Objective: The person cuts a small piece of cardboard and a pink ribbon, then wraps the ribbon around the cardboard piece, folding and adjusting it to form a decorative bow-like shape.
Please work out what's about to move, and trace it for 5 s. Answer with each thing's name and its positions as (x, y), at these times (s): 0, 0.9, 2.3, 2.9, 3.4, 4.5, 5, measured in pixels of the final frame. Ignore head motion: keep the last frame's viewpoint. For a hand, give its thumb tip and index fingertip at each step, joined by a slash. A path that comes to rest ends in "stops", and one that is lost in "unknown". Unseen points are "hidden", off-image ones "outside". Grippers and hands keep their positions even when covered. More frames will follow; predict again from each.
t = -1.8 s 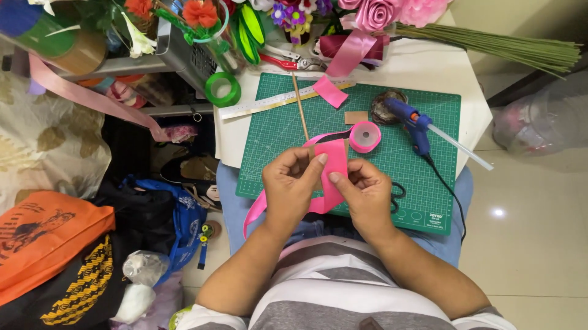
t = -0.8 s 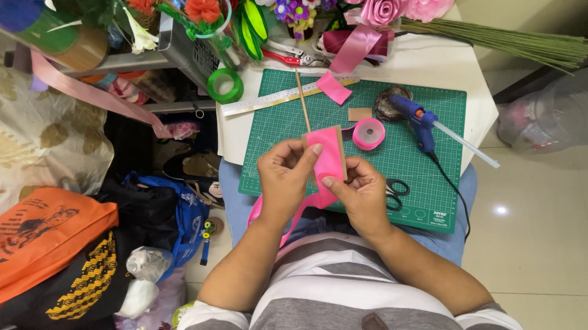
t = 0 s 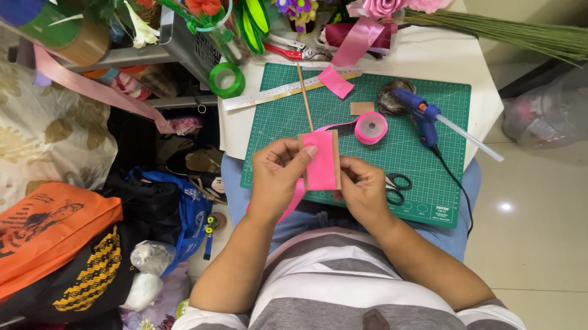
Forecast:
cardboard rectangle wrapped in pink ribbon: (320, 160) (321, 190) (322, 194) (321, 197) (322, 197) (326, 189) (338, 161)
left hand: (316, 146)/(315, 150) (318, 184)/(313, 165) (335, 195)/(330, 201) (337, 185)/(322, 203) (330, 185)/(323, 198) (335, 183)/(314, 205) (319, 197)/(327, 188)
right hand: (327, 167)/(323, 166) (336, 165)/(329, 160) (327, 173)/(330, 159) (326, 172)/(327, 156) (326, 174)/(335, 141) (326, 177)/(338, 146) (349, 156)/(353, 152)

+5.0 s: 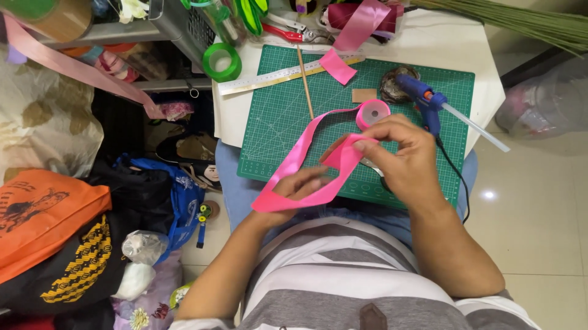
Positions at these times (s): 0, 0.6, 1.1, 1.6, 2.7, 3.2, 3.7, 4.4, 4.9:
cardboard rectangle wrapped in pink ribbon: (342, 149) (354, 146) (350, 202) (352, 248) (345, 252) (349, 210) (346, 205) (343, 209) (336, 204)
left hand: (320, 186)/(328, 177) (344, 188)/(318, 176) (326, 157)/(372, 184) (367, 183)/(369, 174) (329, 133)/(354, 148) (351, 176)/(345, 191) (342, 205)/(353, 145) (344, 195)/(338, 135) (344, 197)/(358, 185)
right hand: (354, 144)/(357, 140) (378, 136)/(387, 135) (373, 226)/(374, 217) (378, 280)/(363, 270) (365, 268)/(360, 262) (344, 207)/(348, 206) (343, 202)/(352, 197) (346, 188)/(349, 183) (345, 186)/(349, 185)

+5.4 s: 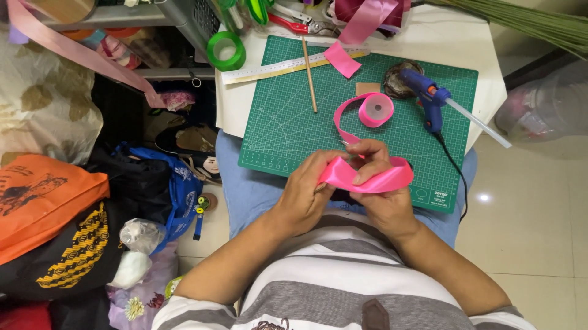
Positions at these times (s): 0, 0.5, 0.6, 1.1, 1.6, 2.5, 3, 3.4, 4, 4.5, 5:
cardboard rectangle wrapped in pink ribbon: (338, 177) (335, 172) (332, 168) (328, 167) (320, 164) (318, 145) (319, 157) (328, 180) (331, 192) (338, 173) (324, 177)
left hand: (339, 180)/(349, 157) (329, 179)/(340, 147) (323, 174)/(338, 144) (320, 180)/(329, 139) (310, 161)/(325, 145) (311, 135)/(303, 120) (312, 144)/(327, 137) (318, 167)/(341, 178) (325, 177)/(349, 197) (308, 167)/(347, 187) (316, 163)/(330, 169)
right hand: (350, 191)/(358, 184) (365, 173)/(356, 167) (359, 175)/(354, 160) (338, 171)/(335, 180) (338, 166)/(334, 179) (335, 168)/(339, 167) (320, 181)/(322, 178) (340, 169)/(341, 165) (341, 165)/(344, 161) (349, 166)/(355, 162) (327, 190)/(330, 187)

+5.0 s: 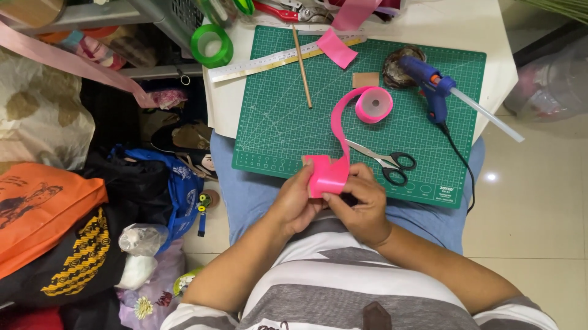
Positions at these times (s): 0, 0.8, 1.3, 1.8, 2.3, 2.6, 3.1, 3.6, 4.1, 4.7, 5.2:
cardboard rectangle wrapped in pink ribbon: (321, 176) (330, 198) (326, 202) (335, 170) (331, 178) (338, 192) (333, 184) (335, 177) (338, 171) (345, 192) (339, 188)
left hand: (312, 161)/(328, 166) (338, 192)/(344, 206) (333, 204)/(334, 217) (319, 164)/(342, 172) (315, 151)/(341, 164) (325, 165)/(355, 193) (303, 160)/(338, 174) (302, 158)/(345, 169) (321, 152)/(348, 168) (331, 174)/(362, 200) (324, 171)/(355, 194)
right hand: (323, 192)/(326, 189) (332, 177)/(332, 173) (328, 182)/(327, 187) (341, 167)/(342, 167) (330, 183)/(334, 182) (341, 170)/(343, 168) (338, 169)/(340, 169) (338, 190)/(341, 185) (338, 177)/(342, 177) (344, 166)/(348, 175) (344, 167)/(348, 168)

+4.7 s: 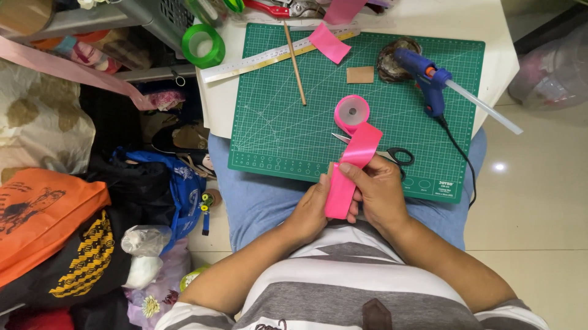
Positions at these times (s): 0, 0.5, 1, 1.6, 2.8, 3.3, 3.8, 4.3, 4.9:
cardboard rectangle wrapped in pink ribbon: (340, 191) (334, 187) (327, 173) (339, 192) (330, 168) (335, 189) (329, 202) (271, 189) (246, 211)
roll of bright pink ribbon: (352, 113) (352, 113) (352, 113) (352, 113) (352, 113) (352, 113) (352, 113) (340, 130) (334, 87)
left hand: (326, 172)/(358, 198) (318, 170)/(351, 192) (317, 155)/(340, 162) (333, 177)/(361, 204) (318, 153)/(339, 161) (347, 185)/(352, 198) (341, 196)/(350, 215) (279, 182)/(293, 194) (253, 205)/(259, 223)
right hand: (338, 164)/(342, 174) (337, 166)/(342, 166) (321, 199)/(325, 193) (342, 166)/(344, 175) (330, 180)/(333, 180) (342, 161)/(342, 159) (340, 158)/(340, 145) (333, 151)/(358, 110) (327, 115)/(343, 64)

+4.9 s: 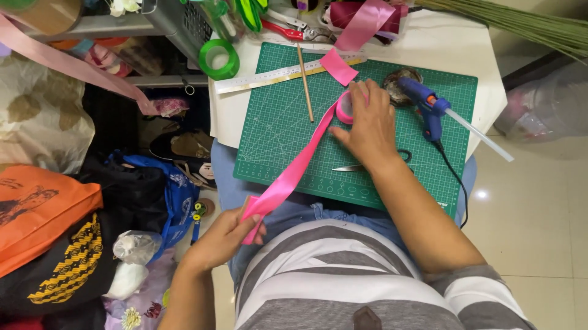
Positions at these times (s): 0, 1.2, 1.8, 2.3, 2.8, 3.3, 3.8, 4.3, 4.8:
cardboard rectangle wrapped in pink ribbon: (252, 220) (196, 235) (178, 236) (153, 241) (175, 247) (245, 236) (329, 211) (321, 225) (292, 219)
roll of bright pink ribbon: (350, 107) (338, 104) (346, 100) (339, 105) (336, 87) (336, 77) stops
left hand: (260, 214)/(264, 232) (205, 230)/(205, 251) (186, 230)/(188, 249) (158, 236)/(169, 246) (179, 243)/(193, 249) (248, 233)/(270, 235) (334, 202)/(349, 213) (330, 216)/(341, 235) (296, 210)/(313, 207)
right hand: (334, 132)/(352, 87) (343, 132)/(336, 76) (351, 111)/(339, 79) (326, 85)/(342, 106) (325, 56)/(352, 68) (335, 97)/(340, 76) (354, 205)/(322, 165) (337, 134)/(348, 108) (326, 157)/(332, 163)

